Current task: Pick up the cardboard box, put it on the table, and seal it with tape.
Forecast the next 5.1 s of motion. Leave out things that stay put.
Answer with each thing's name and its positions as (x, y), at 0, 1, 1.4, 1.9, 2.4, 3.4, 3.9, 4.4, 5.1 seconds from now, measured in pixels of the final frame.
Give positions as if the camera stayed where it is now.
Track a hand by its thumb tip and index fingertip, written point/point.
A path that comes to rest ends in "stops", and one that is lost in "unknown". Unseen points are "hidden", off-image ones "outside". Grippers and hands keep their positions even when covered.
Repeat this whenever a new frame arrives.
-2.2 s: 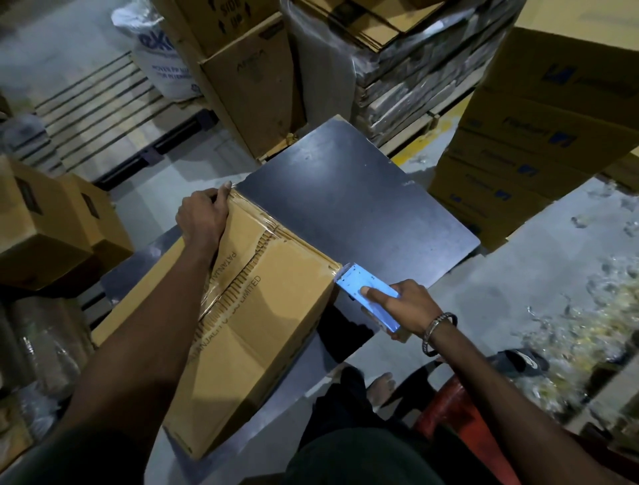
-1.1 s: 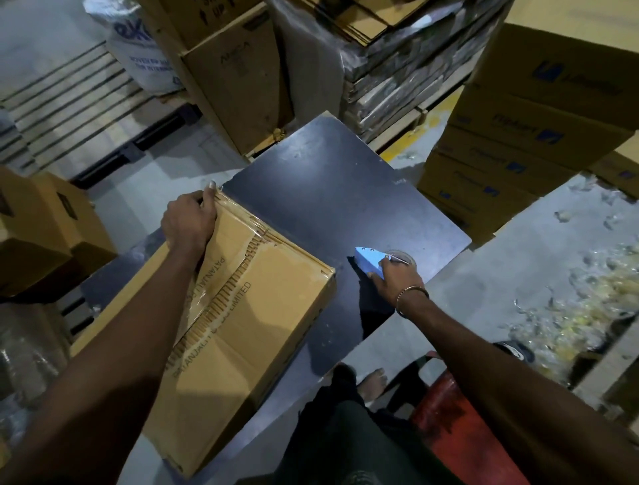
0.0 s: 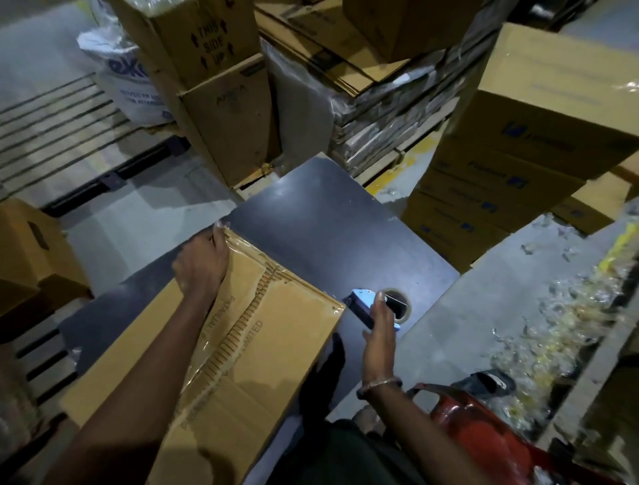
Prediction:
brown Patanjali cardboard box: (222, 355) (221, 358) (216, 367) (218, 365) (227, 359) (220, 353) (222, 291) (221, 292) (229, 297)
left hand: (217, 221)/(213, 246) (214, 225)/(214, 249) (204, 226)/(207, 233) (211, 244)/(217, 239) (205, 242)/(210, 240) (204, 229)/(209, 227) (239, 302)/(239, 286) (275, 305)/(253, 284) (302, 315)/(273, 285)
right hand: (377, 295)/(371, 291) (278, 282)/(301, 295) (249, 275)/(263, 260) (219, 238)/(237, 241) (219, 227)/(225, 241) (270, 270)/(299, 282) (261, 214)/(289, 220) (325, 230)/(333, 229) (384, 320)/(386, 313)

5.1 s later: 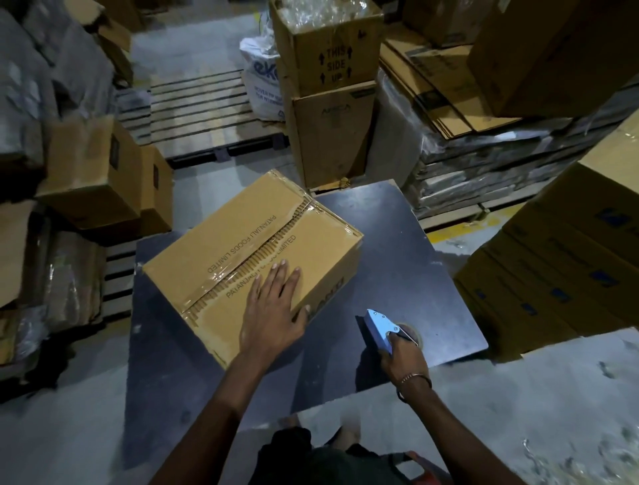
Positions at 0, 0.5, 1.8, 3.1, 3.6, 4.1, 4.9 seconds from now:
blue tape dispenser: (391, 335) (350, 279) (131, 280) (135, 284) (140, 294) (172, 323) (171, 331)
left hand: (305, 304)/(292, 268) (279, 259)/(286, 251) (140, 262)/(121, 241) (147, 257)/(152, 260) (152, 258)/(151, 262) (152, 259)/(149, 264) (186, 259)/(164, 241)
right hand: (383, 350)/(389, 345) (355, 306)/(354, 287) (136, 282)/(140, 288) (128, 275)/(163, 295) (147, 286)/(160, 303) (176, 316)/(192, 336) (178, 320)/(192, 337)

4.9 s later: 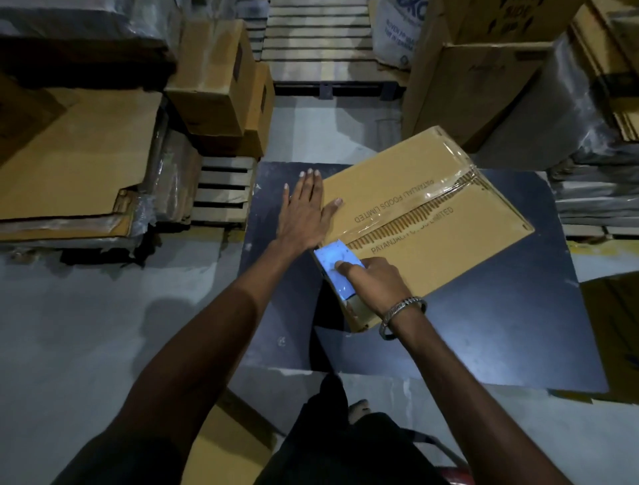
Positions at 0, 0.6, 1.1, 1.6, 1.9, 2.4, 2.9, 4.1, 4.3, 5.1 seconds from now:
brown Patanjali cardboard box: (414, 222) (421, 230) (413, 237) (415, 241) (417, 243) (420, 245) (423, 246) (422, 251) (421, 248) (426, 238)
blue tape dispenser: (341, 272) (369, 319) (384, 344) (391, 358) (402, 378) (397, 377) (398, 380) (469, 332) (486, 342) (486, 342)
left hand: (337, 199)/(313, 173) (345, 208)/(319, 182) (366, 233)/(338, 202) (384, 256)/(372, 224) (384, 256)/(372, 224) (386, 256)/(373, 225) (386, 254)/(373, 224) (389, 256)/(374, 223) (390, 257)/(373, 224) (389, 275)/(367, 242)
right hand: (340, 262)/(353, 283) (365, 313)/(377, 334) (382, 342)/(396, 362) (395, 355)/(410, 384) (406, 378)/(414, 402) (401, 377)/(415, 405) (408, 364)/(395, 371) (473, 341)/(480, 354) (398, 338)/(420, 309) (379, 330)/(386, 274)

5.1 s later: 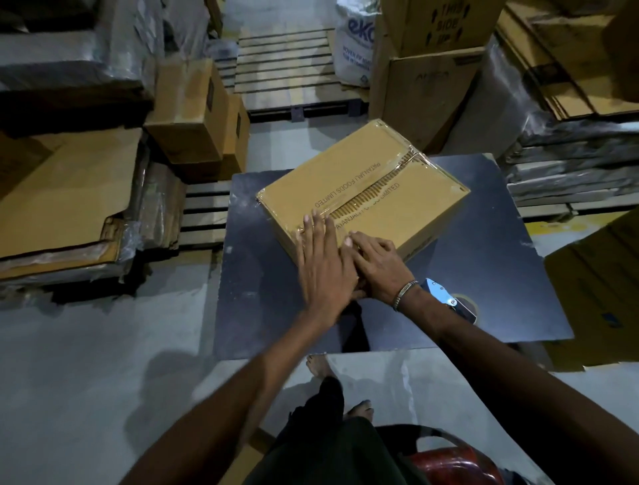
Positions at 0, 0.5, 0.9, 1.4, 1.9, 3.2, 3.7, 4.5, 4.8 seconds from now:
left hand: (344, 240)/(323, 216) (315, 260)/(306, 256) (338, 284)/(300, 253) (342, 298)/(303, 238) (308, 229)/(333, 234) (283, 177)/(248, 184) (274, 166)/(283, 184) (273, 174)/(257, 192) (316, 200)/(314, 206)
right hand: (348, 298)/(347, 247) (357, 282)/(345, 247) (356, 302)/(346, 247) (356, 303)/(346, 248) (349, 300)/(344, 246) (332, 198)/(338, 183) (375, 141)/(393, 128) (386, 118)/(403, 124) (421, 144)/(431, 173)

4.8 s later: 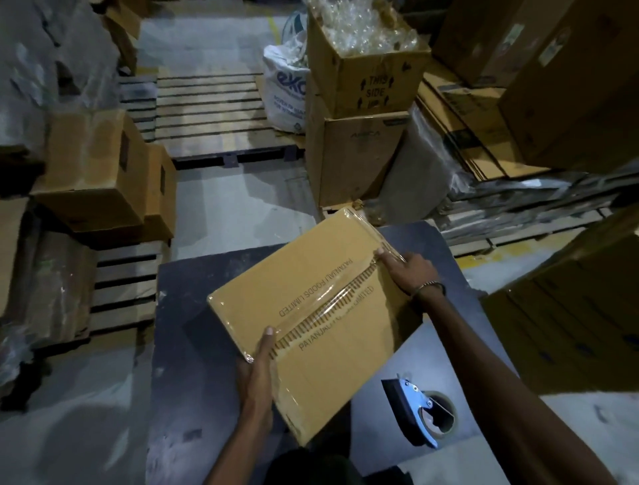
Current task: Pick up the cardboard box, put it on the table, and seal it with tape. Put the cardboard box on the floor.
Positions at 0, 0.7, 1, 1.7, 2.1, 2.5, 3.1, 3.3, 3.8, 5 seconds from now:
brown Patanjali cardboard box: (318, 318) (447, 217) (559, 207) outside outside stops
left hand: (273, 330)/(270, 328) (500, 218)/(482, 201) outside outside outside (527, 260)/(524, 254) outside outside outside outside
right hand: (381, 247)/(393, 271) outside outside outside outside (572, 250)/(567, 247) outside outside outside outside

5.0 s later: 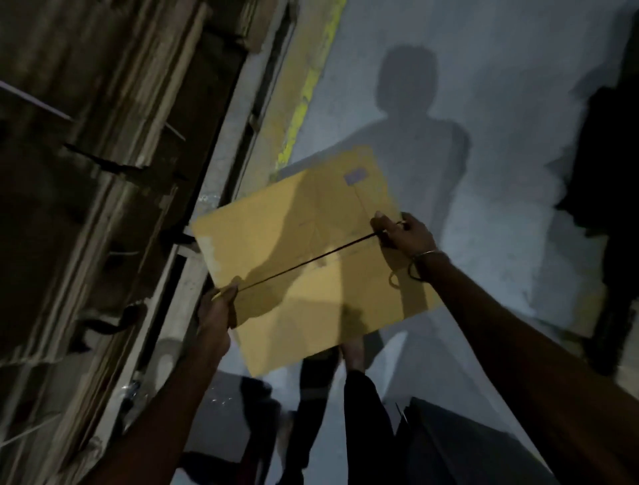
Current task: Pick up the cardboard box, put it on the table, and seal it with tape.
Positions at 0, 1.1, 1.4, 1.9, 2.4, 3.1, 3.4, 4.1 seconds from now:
yellow cardboard box: (315, 260) hidden hidden hidden outside outside outside hidden

